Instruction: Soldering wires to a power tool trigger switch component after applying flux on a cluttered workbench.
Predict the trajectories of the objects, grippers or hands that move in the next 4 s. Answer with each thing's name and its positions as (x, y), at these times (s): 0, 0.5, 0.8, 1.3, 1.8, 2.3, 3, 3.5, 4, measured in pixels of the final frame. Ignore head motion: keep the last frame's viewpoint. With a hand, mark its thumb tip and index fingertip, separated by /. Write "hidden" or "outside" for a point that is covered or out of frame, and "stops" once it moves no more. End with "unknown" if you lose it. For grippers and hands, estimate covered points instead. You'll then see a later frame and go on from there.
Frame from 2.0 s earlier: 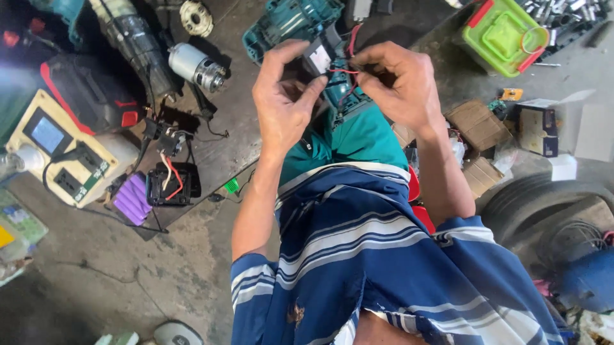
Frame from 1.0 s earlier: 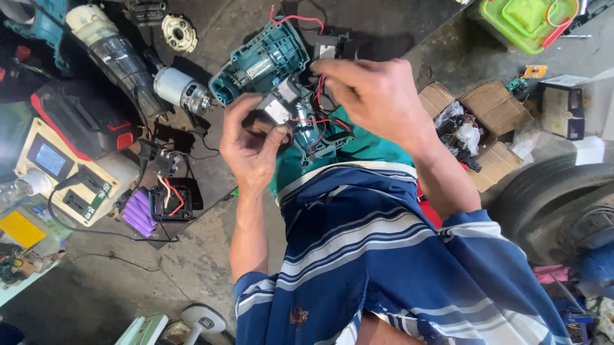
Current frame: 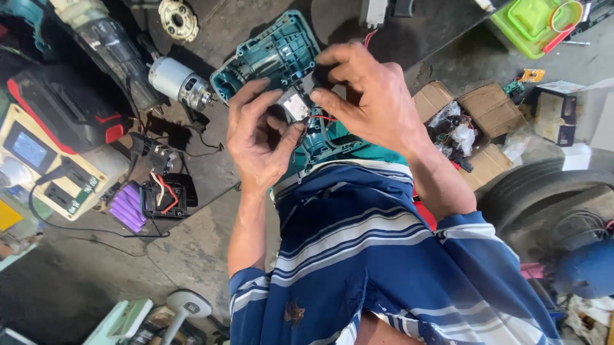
left hand: (300, 121)/(280, 95) (278, 124)/(268, 104) (286, 121)/(273, 101) (287, 120)/(279, 97) (298, 106)/(286, 92) (306, 118)/(285, 90) (307, 119)/(285, 91) (305, 118)/(284, 91) (302, 118)/(290, 90)
right hand: (311, 94)/(324, 64) (315, 89)/(317, 64) (312, 92)/(312, 70) (313, 89)/(313, 74) (312, 90)/(310, 70) (337, 106)/(344, 90) (329, 120)/(329, 118) (314, 132)/(328, 153) (325, 94)/(336, 66)

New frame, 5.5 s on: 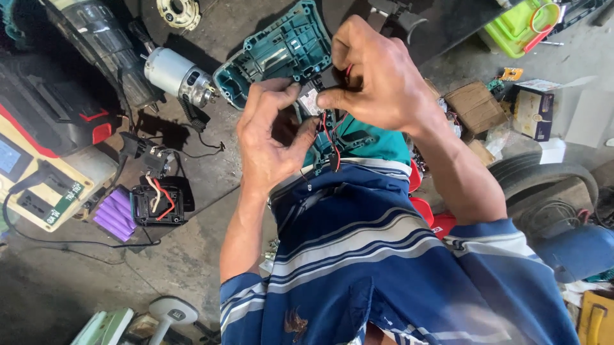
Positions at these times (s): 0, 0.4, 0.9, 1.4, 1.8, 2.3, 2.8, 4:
trigger switch with silver plate and red wires: (313, 98) (312, 104) (316, 116) (316, 110) (309, 110) (312, 112) (299, 123) (301, 116)
teal power tool housing half: (280, 59) (279, 66) (287, 83) (279, 80) (275, 72) (277, 82) (265, 98) (258, 91)
left hand: (314, 118)/(300, 95) (293, 146)/(265, 134) (317, 126)/(307, 128) (315, 118)/(302, 114) (311, 114)/(278, 145) (315, 120)/(294, 92) (313, 130)/(327, 127) (279, 115)/(309, 95)
right hand: (315, 103)/(343, 62) (312, 103)/(344, 66) (326, 131)/(351, 79) (338, 102)/(339, 95) (330, 99)/(333, 107) (352, 85)/(340, 90) (338, 60)/(334, 63) (346, 58)/(339, 49)

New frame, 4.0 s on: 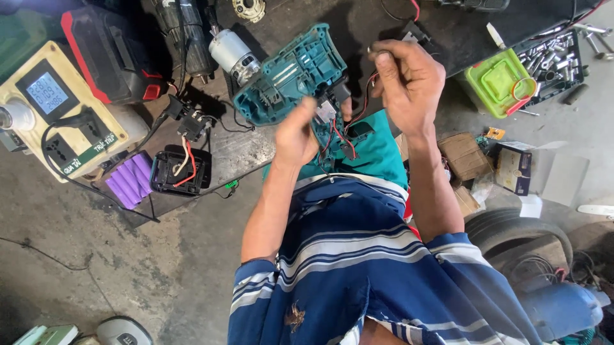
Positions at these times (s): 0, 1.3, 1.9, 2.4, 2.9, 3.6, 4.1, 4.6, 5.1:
trigger switch with silver plate and red wires: (329, 105) (352, 105) (440, 81) (447, 25) (365, 67) (319, 71) stops
teal power tool housing half: (295, 80) (320, 59) (309, 82) outside (337, 16) (313, 45) stops
left hand: (311, 100)/(338, 89) (325, 86)/(332, 57) (308, 81)/(330, 102) outside outside/(321, 7) (281, 171)/(264, 163) (288, 141)/(281, 137) (275, 184)/(263, 180) (200, 185)/(131, 183)
right hand: (380, 54)/(374, 48) (351, 100)/(363, 85) (462, 64)/(424, 63) (480, 14)/outside (386, 57)/(394, 45) (335, 86)/(337, 62) (329, 78)/(322, 69) stops

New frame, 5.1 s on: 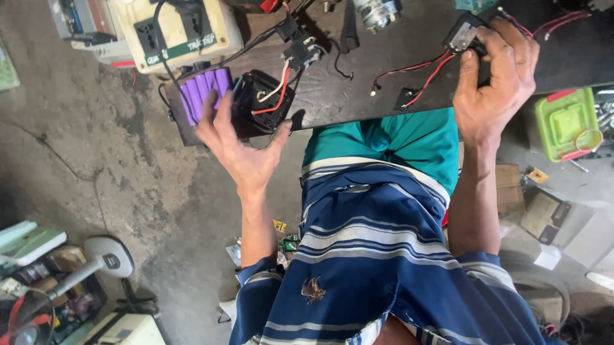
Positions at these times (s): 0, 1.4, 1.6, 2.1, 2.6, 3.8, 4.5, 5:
trigger switch with silver plate and red wires: (465, 35) (451, 46) (450, 46) (439, 80) (440, 70) (459, 42) stops
black battery connector base with red and white wires: (262, 101) (304, 105) (300, 104) (308, 107) (308, 107) (290, 98) stops
black trigger switch: (297, 44) (297, 44) (297, 44) (297, 44) (297, 44) (297, 44) (331, 64) (340, 53)
left hand: (290, 119)/(229, 92) (330, 104)/(307, 88) (325, 104)/(306, 87) (374, 127)/(367, 113) (402, 127)/(397, 112) (312, 101)/(308, 97) (315, 107)/(313, 106) (284, 130)/(257, 104)
right hand: (473, 48)/(477, 32) (471, 61)/(494, 42) (468, 61)/(495, 43) (465, 53)/(461, 39) (428, 82)/(451, 53) (484, 70)/(484, 64) (327, 97)/(323, 73) (331, 84)/(327, 60)

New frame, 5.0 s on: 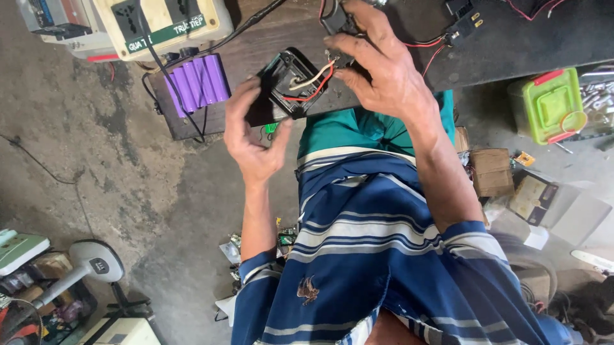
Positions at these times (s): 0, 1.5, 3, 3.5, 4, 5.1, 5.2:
black battery connector base with red and white wires: (291, 82) (323, 91) stops
black trigger switch: (342, 34) (368, 31) stops
blue-handled soldering iron: hidden hidden hidden outside hidden (507, 105) (489, 107)
left hand: (288, 117)/(259, 90) (334, 128)/(286, 93) (318, 130)/(283, 97) (275, 74)/(249, 50) (285, 161)/(294, 146) (265, 165)/(216, 168) (284, 154)/(246, 150)
right hand: (335, 66)/(331, 40) (541, 104)/(544, 92) unknown

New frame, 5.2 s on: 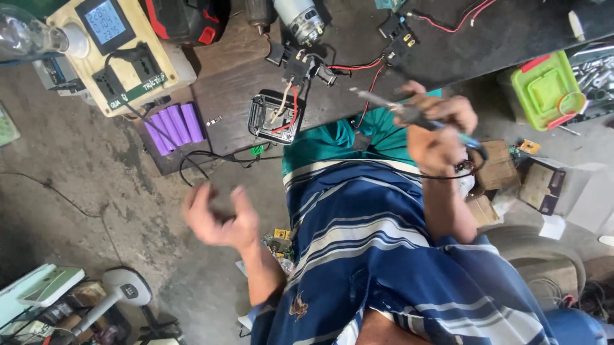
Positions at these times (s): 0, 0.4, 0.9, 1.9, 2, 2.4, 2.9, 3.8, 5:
blue-handled soldering iron: (420, 118) (395, 113) (383, 110) (377, 112) (376, 112) (375, 111) (375, 111) (375, 111) (386, 110)
left hand: (241, 182)/(208, 183) (295, 96)/(287, 91) (298, 99)/(294, 99) (301, 98)/(297, 100) (301, 98)/(297, 100) (299, 96)/(297, 100) (299, 96)/(297, 100) (300, 96)/(298, 98) (289, 105)/(286, 103)
right hand: (451, 153)/(429, 118) (382, 114)/(391, 106) (361, 110)/(376, 100) (351, 114)/(362, 103) (352, 114)/(362, 103) (351, 113)/(362, 103) (350, 112)/(361, 102) (349, 111)/(361, 101) (359, 110)/(372, 101)

